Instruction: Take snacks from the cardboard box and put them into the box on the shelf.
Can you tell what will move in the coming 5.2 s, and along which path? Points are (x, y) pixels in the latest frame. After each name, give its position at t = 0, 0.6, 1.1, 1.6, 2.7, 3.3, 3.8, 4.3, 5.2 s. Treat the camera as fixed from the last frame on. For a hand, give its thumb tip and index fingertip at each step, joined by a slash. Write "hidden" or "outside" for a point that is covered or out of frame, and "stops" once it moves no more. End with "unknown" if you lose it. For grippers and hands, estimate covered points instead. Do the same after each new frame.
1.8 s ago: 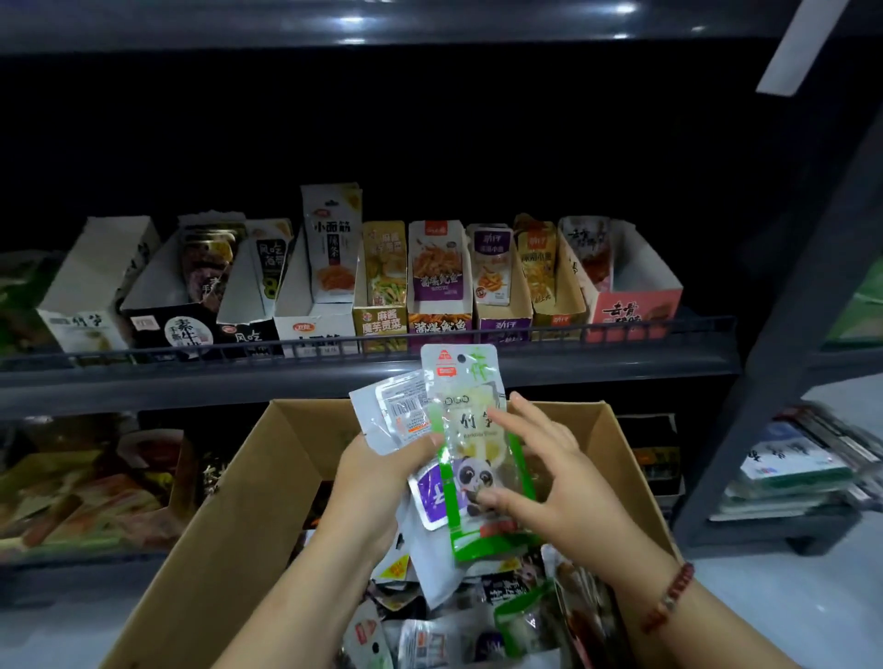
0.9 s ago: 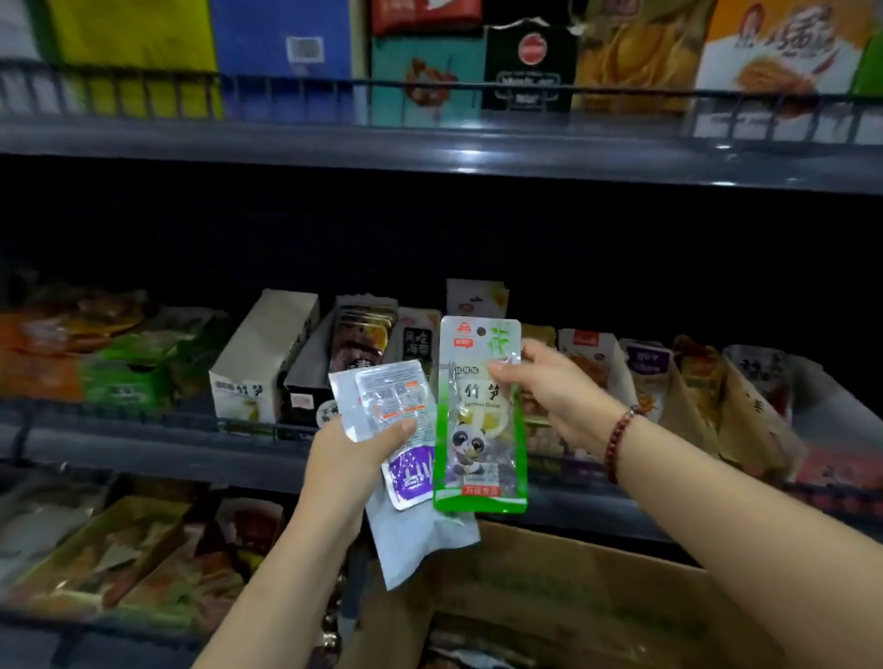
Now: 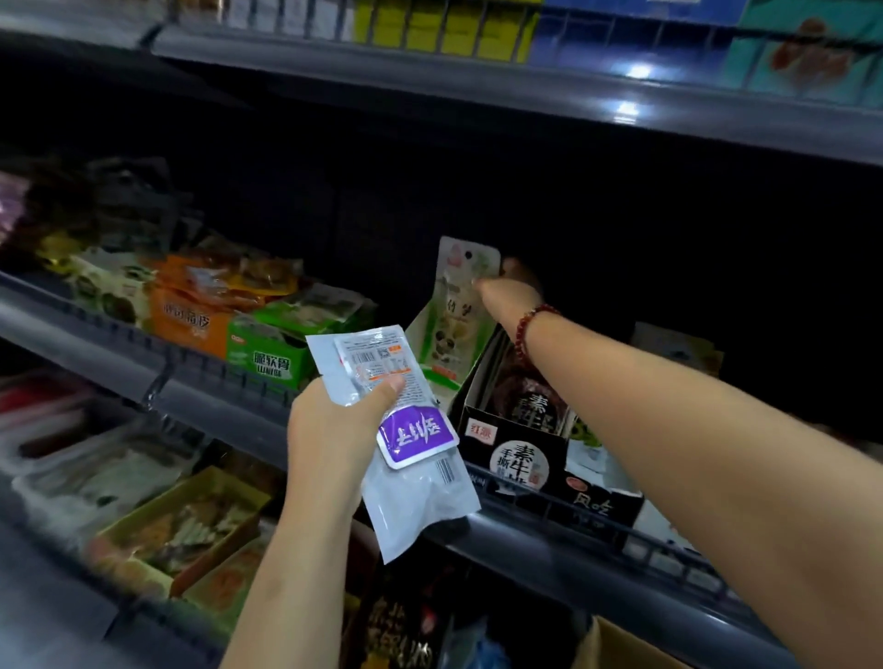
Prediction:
green bamboo shoot packet: (458, 310) (452, 337) (453, 328) stops
small purple-white fish snack packet: (397, 400) (422, 414) (443, 414) (583, 442) outside outside outside outside outside
white gluten strip packet: (396, 444) (421, 454) (443, 461) (568, 511) outside outside outside outside (804, 461)
left hand: (400, 373)/(383, 366) (427, 383)/(410, 380) (449, 394)/(436, 383) (593, 425)/(572, 410) outside outside outside outside (756, 388)/(768, 394)
right hand: (471, 278)/(480, 275) (489, 298)/(484, 307) (487, 295)/(490, 297) (617, 410)/(611, 429) outside outside outside outside outside

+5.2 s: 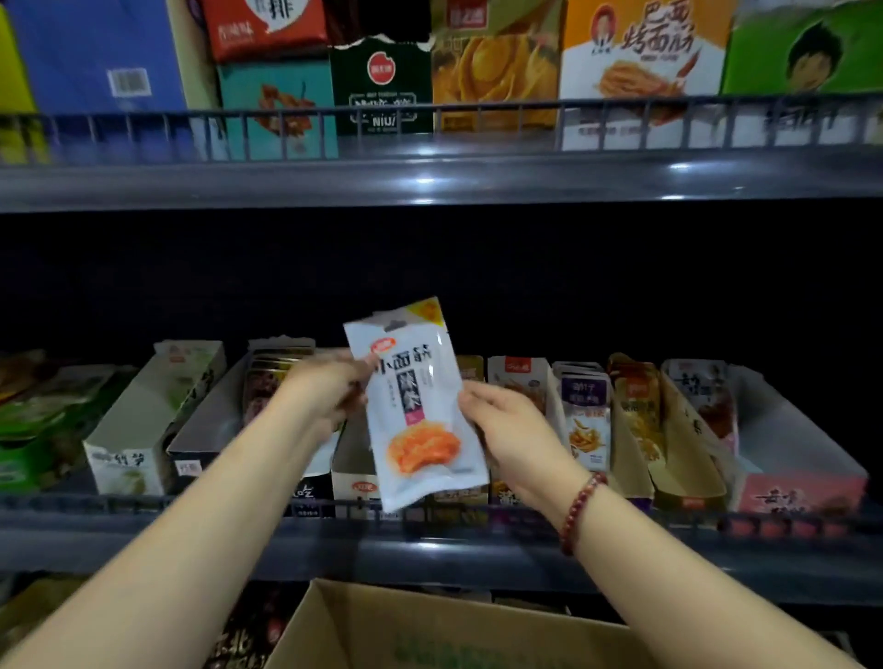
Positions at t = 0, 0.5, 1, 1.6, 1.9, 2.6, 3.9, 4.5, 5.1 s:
white gluten strip packet: (415, 406) (392, 369) (403, 380) stops
left hand: (373, 361)/(375, 365) (371, 334)/(363, 331) (384, 355)/(364, 312) (392, 411)/(408, 401) (450, 624)/(474, 629) outside outside outside outside
right hand: (455, 395)/(429, 392) (401, 467)/(388, 455) (401, 478)/(389, 446) (431, 519)/(418, 493) outside outside outside stops

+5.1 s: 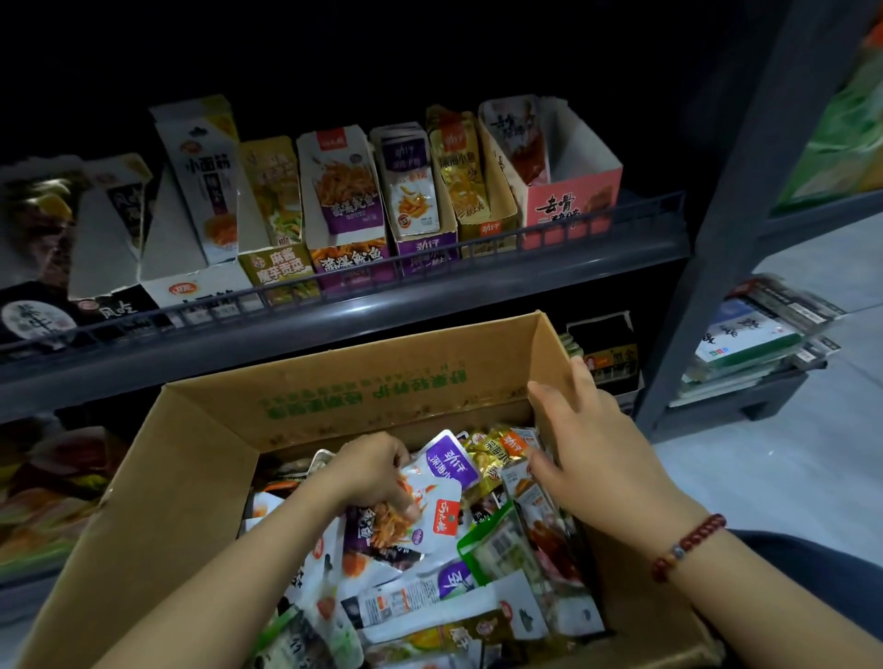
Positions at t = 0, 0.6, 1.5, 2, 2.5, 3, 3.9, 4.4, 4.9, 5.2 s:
purple squid snack packet: (404, 519) (442, 446) (342, 399) (171, 367) (44, 342) outside (8, 370) (20, 365) (2, 367) outside
small purple-white fish snack packet: (437, 469) (390, 376) (303, 317) (96, 266) outside outside outside outside outside outside
dark vegetarian steak packet: (379, 541) (474, 515) (430, 382) (247, 338) (181, 305) (21, 174) (52, 251) (58, 246) (70, 245) (53, 241)
left hand: (423, 515)/(404, 482) (446, 425)/(447, 411) (346, 359)/(348, 359) (183, 322)/(182, 311) (50, 301)/(53, 300) outside outside outside outside outside
right hand: (518, 437)/(527, 370) (462, 419)/(471, 376) (451, 310)/(433, 343) (219, 316)/(181, 259) (143, 236)/(167, 247) (32, 118)/(58, 130) (43, 220)/(59, 199) (49, 222)/(63, 180) (53, 229)/(76, 185) (36, 214)/(44, 174)

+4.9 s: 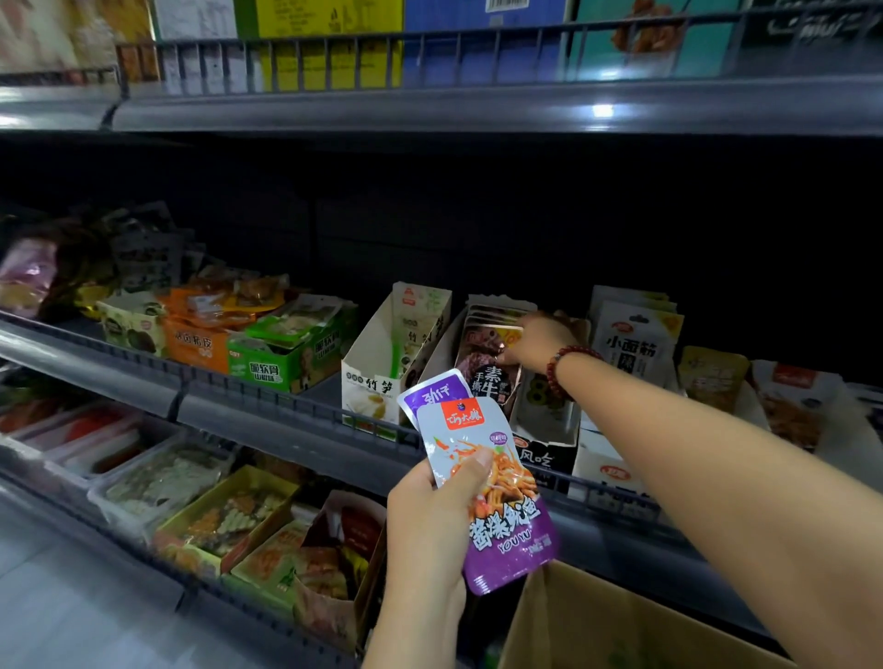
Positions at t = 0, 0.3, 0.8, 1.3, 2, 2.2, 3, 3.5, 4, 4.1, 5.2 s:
purple squid snack packet: (487, 494) (489, 494) (501, 496) (601, 535) (767, 583) (828, 499) (784, 428) (827, 432) stops
small purple-white fish snack packet: (439, 399) (437, 400) (453, 400) (588, 414) outside outside outside outside outside outside outside
left hand: (494, 452)/(492, 455) (493, 451)/(489, 455) (508, 455)/(502, 458) (619, 502)/(613, 493) (764, 520)/(763, 536) (812, 427)/(807, 438) (780, 382)/(777, 357) (846, 397)/(838, 380) outside/(882, 442) outside/(878, 446) outside/(870, 459)
right hand: (495, 354)/(520, 325) (494, 339)/(510, 312) (506, 335)/(518, 309) (600, 400)/(588, 430) outside outside outside outside outside outside outside/(877, 372)

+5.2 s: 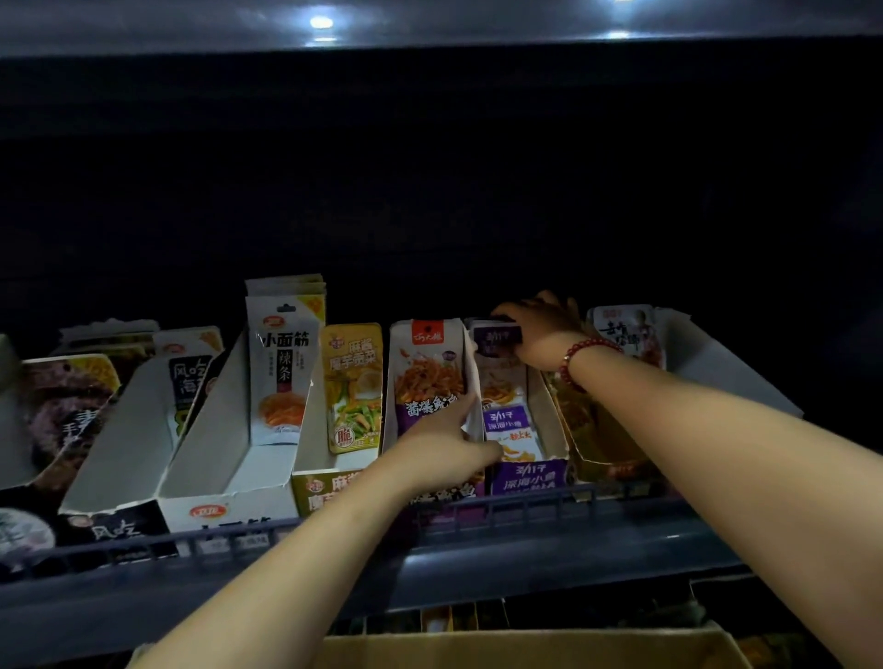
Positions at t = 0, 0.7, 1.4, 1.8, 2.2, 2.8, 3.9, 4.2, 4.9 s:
small purple-white fish snack packet: (510, 439) (510, 439) (517, 450) (517, 425) (504, 389) (502, 381) stops
left hand: (506, 443)/(483, 388) (502, 447)/(480, 396) (504, 456)/(477, 423) (503, 459)/(475, 425) (502, 459)/(480, 430) (503, 457)/(477, 428) (549, 570)/(542, 511) outside outside
right hand: (506, 338)/(491, 306) (493, 371)/(490, 364) (500, 446)/(494, 411) (492, 387)/(488, 365) (488, 352)/(486, 343) (499, 346)/(496, 320) (616, 562)/(591, 518) outside outside

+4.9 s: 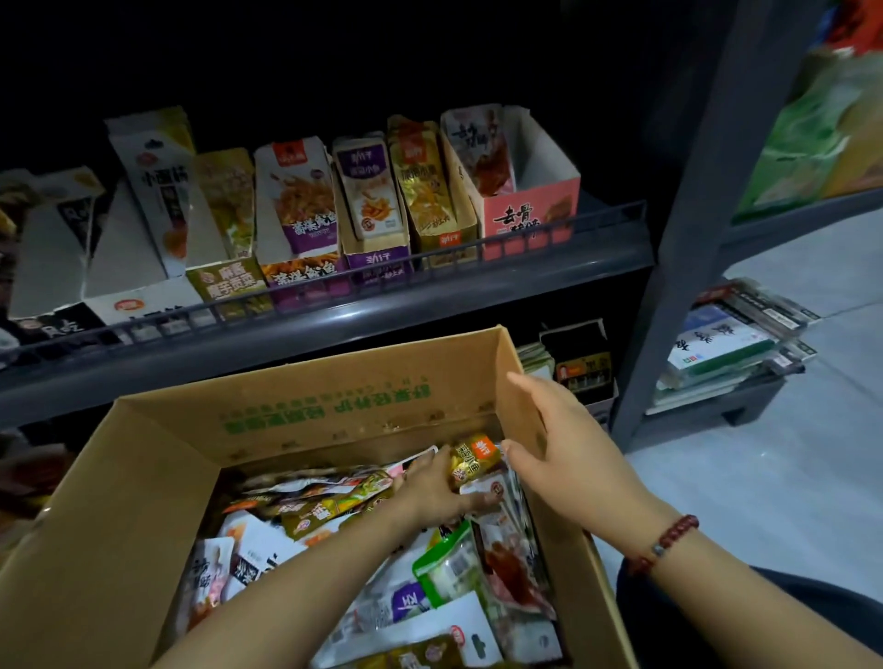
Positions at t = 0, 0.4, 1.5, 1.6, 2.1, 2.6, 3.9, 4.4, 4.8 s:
gold snack packets: (466, 462) (472, 464) (310, 389) (308, 390) (276, 408) (286, 370) (268, 242) (276, 241) (276, 241)
small purple-white fish snack packet: (486, 492) (486, 501) (375, 425) (383, 432) (412, 413) (398, 369) (368, 190) (370, 188) (363, 183)
left hand: (500, 493)/(448, 442) (485, 490)/(450, 458) (322, 432)/(337, 417) (325, 438)/(336, 417) (305, 434)/(312, 420) (320, 398)/(320, 377) (279, 249)/(269, 245) (290, 251)/(279, 242) (290, 251)/(283, 242)
right hand: (498, 432)/(507, 358) (497, 428)/(509, 352) (408, 428)/(431, 369) (405, 430)/(427, 373) (425, 391)/(447, 349) (417, 320)/(413, 340) (367, 152)/(366, 143) (370, 154)/(363, 143) (366, 154)/(362, 130)

